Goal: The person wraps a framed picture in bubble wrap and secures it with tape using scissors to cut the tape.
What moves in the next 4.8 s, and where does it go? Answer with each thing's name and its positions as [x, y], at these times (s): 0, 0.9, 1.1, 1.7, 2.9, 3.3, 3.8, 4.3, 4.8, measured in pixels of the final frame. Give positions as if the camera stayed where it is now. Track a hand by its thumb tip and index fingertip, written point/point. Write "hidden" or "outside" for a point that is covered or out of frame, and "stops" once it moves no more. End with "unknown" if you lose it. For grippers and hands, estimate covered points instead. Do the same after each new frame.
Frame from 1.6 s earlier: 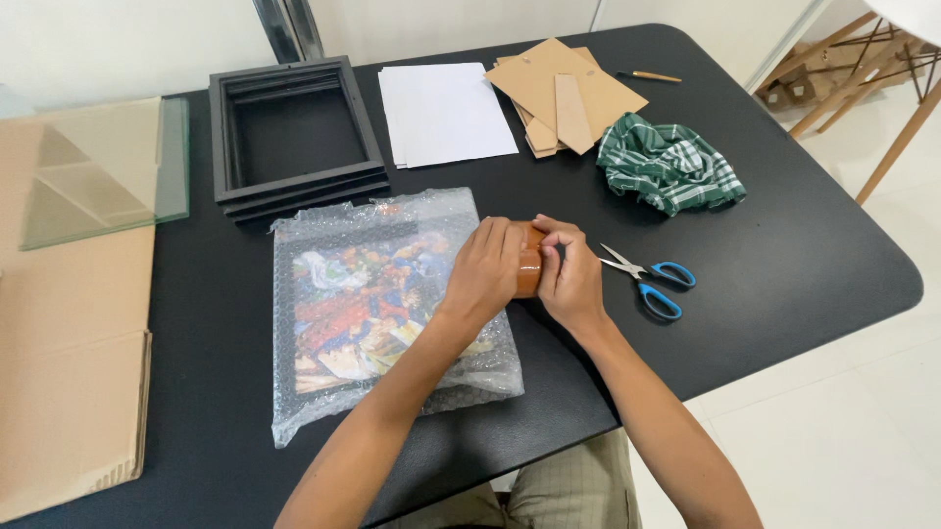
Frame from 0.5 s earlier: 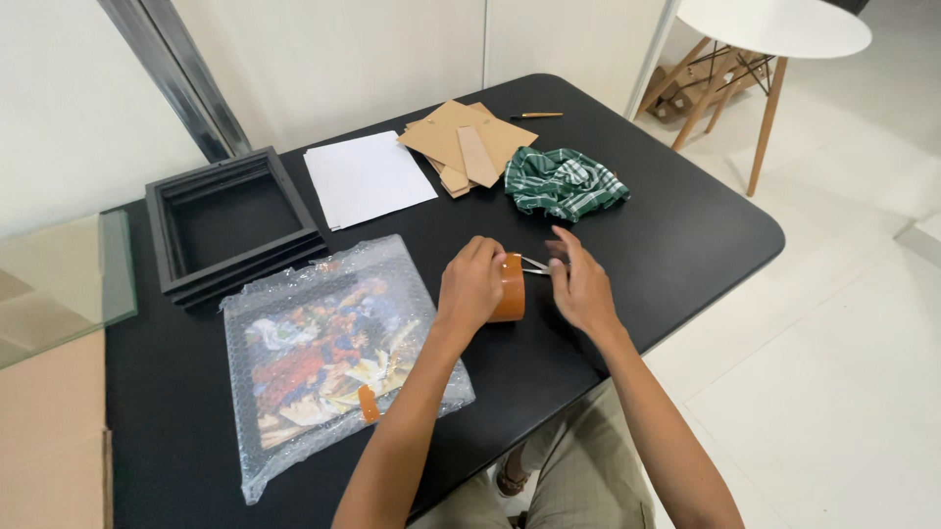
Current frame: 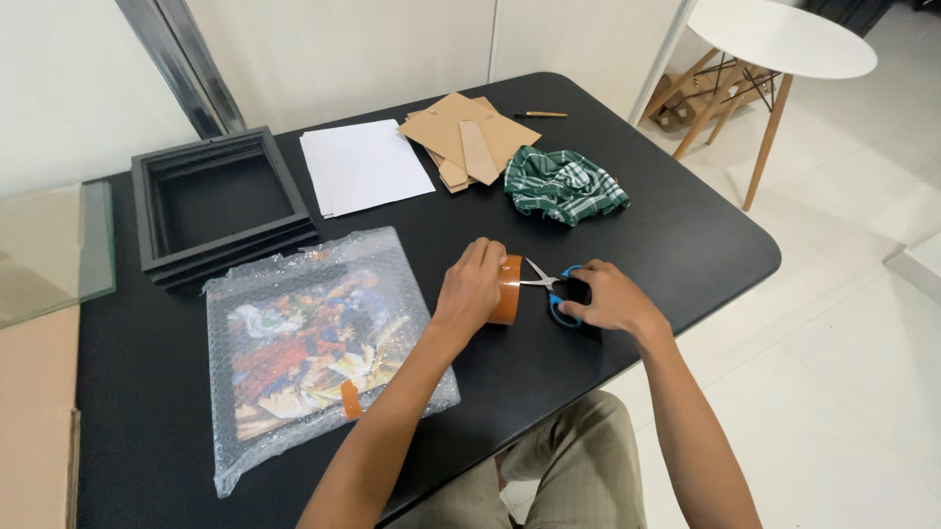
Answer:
brown packing tape roll: [504, 291] [504, 297] [505, 297] [508, 299] [509, 301] [506, 302] [505, 302] [485, 252] [485, 253]
blue-handled scissors: [553, 285] [564, 281] [553, 277] [548, 276] [553, 279] [580, 276] [572, 273] stops
cut strip of brown tape: hidden hidden hidden hidden hidden [513, 238] [500, 243] [389, 279] [328, 317]
left hand: [501, 257]/[498, 262] [505, 302]/[503, 268] [503, 303]/[505, 270] [504, 305]/[505, 270] [508, 308]/[511, 258] [508, 309]/[506, 241] [504, 306]/[498, 245] [384, 302]/[385, 276] [327, 341]/[330, 311]
right hand: [557, 305]/[573, 275] [584, 309]/[575, 278] [576, 302]/[566, 273] [570, 298]/[556, 273] [577, 298]/[564, 279] [588, 290]/[590, 275] [520, 302]/[524, 294] [472, 277]/[473, 260] [336, 310]/[335, 299]

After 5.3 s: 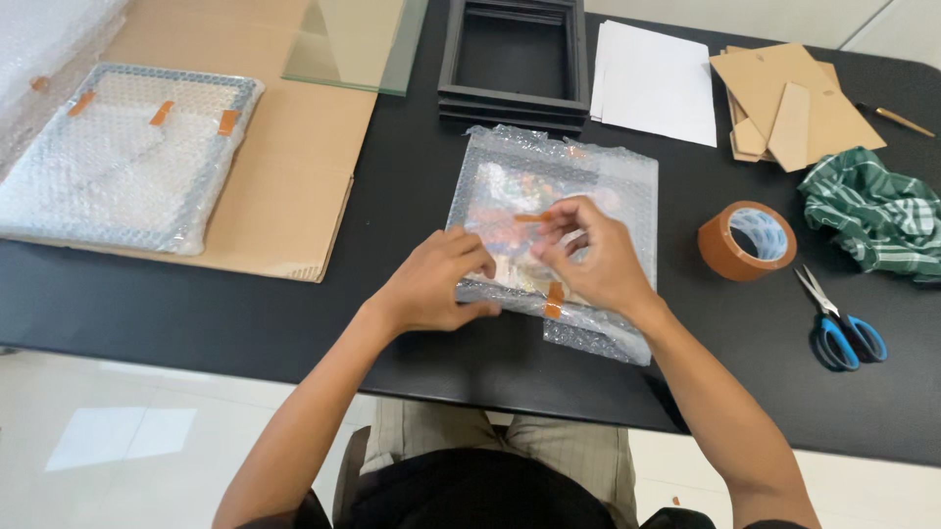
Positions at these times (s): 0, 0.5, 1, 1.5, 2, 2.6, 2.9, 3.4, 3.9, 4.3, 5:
brown packing tape roll: [747, 241] [747, 241] [747, 241] [747, 241] [747, 241] [747, 241] [747, 241] [739, 232] [692, 174] [682, 177] [707, 229]
cut strip of brown tape: [534, 217] [486, 250] [475, 277] [473, 274] [467, 283] [469, 276] stops
left hand: [498, 311]/[491, 279] [458, 281]/[458, 273] [450, 276]/[457, 275] [448, 276]/[453, 268] [446, 278]/[458, 286] [448, 274]/[451, 265] [454, 255]/[460, 240] [674, 202]/[677, 196] [689, 176]/[709, 135] [693, 166]/[690, 160] [728, 191]/[722, 192]
right hand: [533, 250]/[548, 217] [495, 292]/[493, 253] [471, 284]/[486, 272] [467, 284]/[479, 269] [470, 272]/[477, 258] [459, 285]/[474, 272] [547, 235]/[537, 211] [721, 243]/[728, 232] [700, 205]/[704, 190] [687, 207]/[691, 193] [746, 200]/[745, 197]

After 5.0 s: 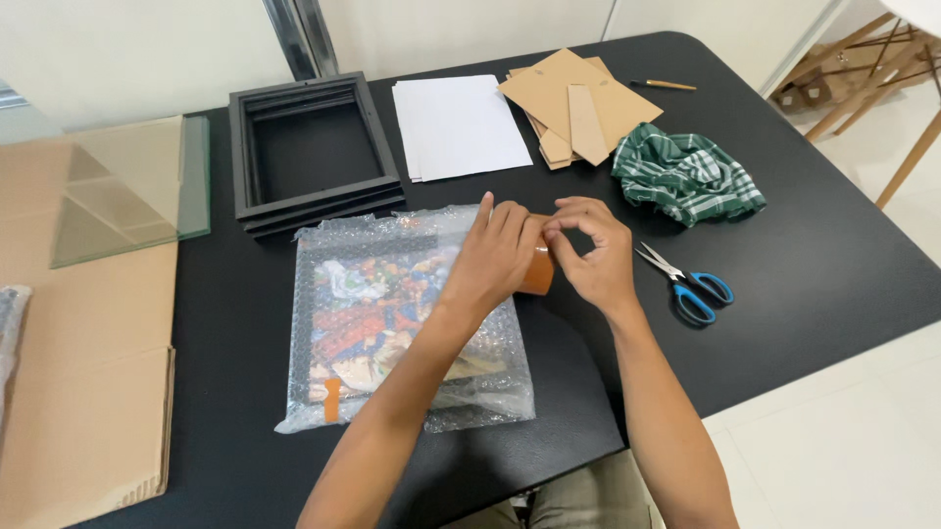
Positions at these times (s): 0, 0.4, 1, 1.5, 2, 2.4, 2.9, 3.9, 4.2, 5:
brown packing tape roll: [537, 262] [599, 287] [612, 294] [611, 290] [616, 300] [620, 293] [619, 297] [637, 313] [636, 314] [642, 321]
blue-handled scissors: [681, 281] [681, 281] [681, 281] [681, 281] [681, 281] [681, 273] [692, 270] [682, 293] [680, 293] [683, 302]
left hand: [530, 230]/[528, 229] [597, 247]/[592, 249] [625, 255]/[614, 258] [612, 248]/[613, 235] [627, 271]/[620, 262] [628, 277]/[625, 268] [622, 261]/[621, 266] [627, 330]/[640, 281] [627, 332]/[640, 283] [632, 340]/[648, 288]
right hand: [549, 230]/[546, 231] [608, 251]/[603, 250] [629, 259]/[630, 262] [630, 255]/[633, 258] [652, 269]/[650, 238] [707, 290]/[712, 272] [720, 301]/[720, 283] [714, 330]/[707, 290] [709, 328]/[699, 294] [707, 343]/[707, 298]

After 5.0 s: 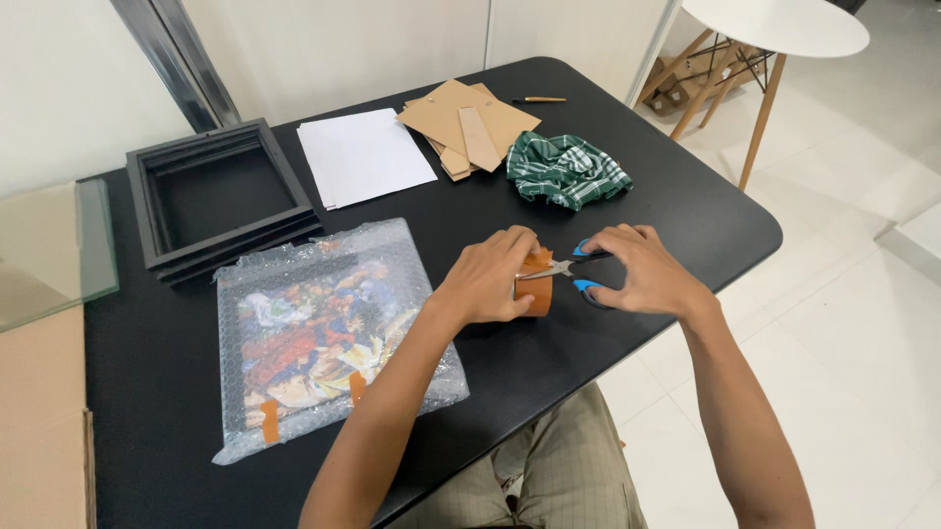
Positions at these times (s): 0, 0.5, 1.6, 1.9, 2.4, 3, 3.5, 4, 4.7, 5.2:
brown packing tape roll: [534, 285] [534, 286] [530, 281] [526, 279] [484, 263] [471, 260] stops
blue-handled scissors: [570, 267] [592, 281] stops
cut strip of brown tape: hidden hidden [543, 239] [555, 236] [492, 224] hidden hidden [430, 325] [443, 360] [445, 335]
left hand: [529, 303]/[532, 257] [531, 306]/[534, 258] [525, 309]/[526, 203] [522, 303]/[523, 224] [467, 286]/[454, 238] [416, 397]/[411, 386] [426, 391]/[417, 366] [429, 377]/[422, 375] [424, 372]/[423, 373] [424, 371]/[421, 372]
right hand: [590, 295]/[583, 258] [606, 300]/[604, 272] [548, 247]/[549, 245] [567, 237]/[555, 239] [478, 266]/[498, 225] [457, 354]/[454, 286] [449, 376]/[434, 333] [447, 353]/[439, 325] [453, 356]/[445, 357] [452, 350]/[449, 339]

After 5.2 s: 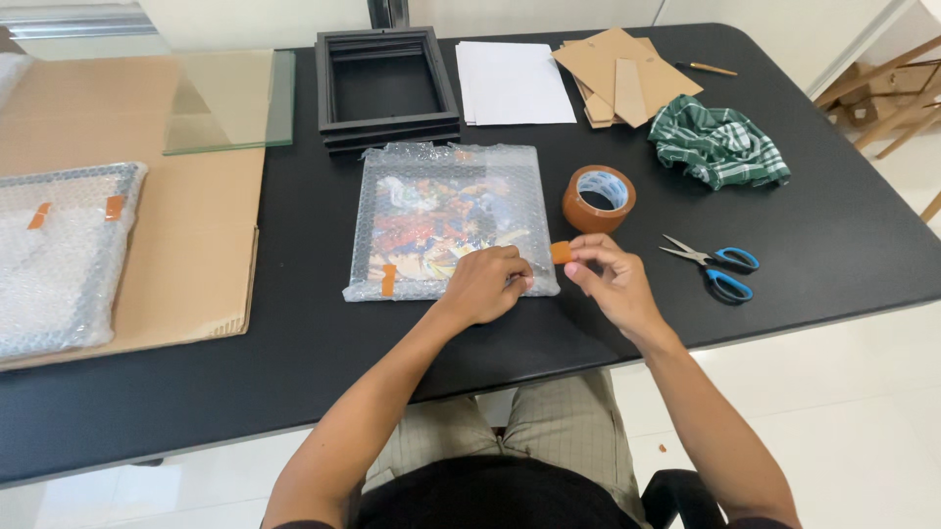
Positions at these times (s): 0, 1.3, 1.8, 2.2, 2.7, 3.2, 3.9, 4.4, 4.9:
cut strip of brown tape: [562, 253] [548, 271] [558, 264] [541, 276] [539, 271] [543, 268] [539, 271] [527, 280] [527, 280]
left hand: [528, 283]/[524, 284] [528, 283]/[528, 280] [527, 281]/[526, 281] [526, 281]/[528, 280] [527, 282]/[529, 278] [525, 282]/[522, 276] [533, 283]/[530, 279] [482, 240]/[486, 222] [373, 211]/[364, 207]
right hand: [564, 268]/[564, 258] [552, 286]/[556, 263] [556, 276]/[555, 265] [540, 284]/[537, 274] [538, 286]/[538, 268] [540, 284]/[538, 255] [535, 263]/[550, 248] [539, 230]/[551, 222] [526, 197]/[541, 171]

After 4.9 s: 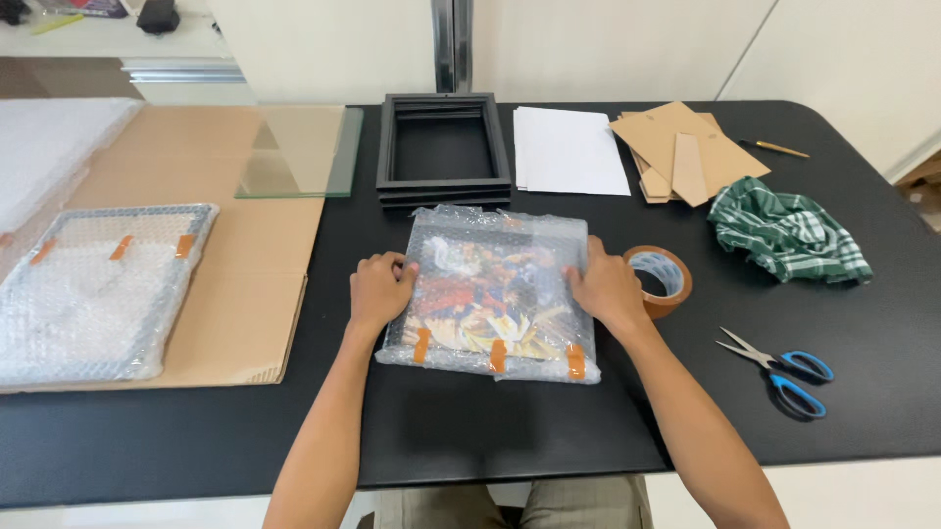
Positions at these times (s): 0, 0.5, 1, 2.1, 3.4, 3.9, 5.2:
brown packing tape roll: [656, 279] [656, 279] [656, 279] [656, 279] [447, 256] [446, 259] [468, 275]
colorful framed picture in bubble wrap: [494, 294] [481, 322] [482, 317] [481, 332] [467, 325] stops
left hand: [415, 269]/[406, 264] [402, 268]/[394, 280] [402, 245]/[388, 247] [390, 256]/[392, 256] [448, 287]/[411, 205] [451, 286]/[409, 208] [470, 284]/[437, 217]
right hand: [570, 273]/[588, 247] [556, 266]/[594, 241] [560, 227]/[568, 246] [552, 251]/[554, 235] [461, 244]/[456, 214] [461, 240]/[460, 242] [467, 237]/[470, 246]

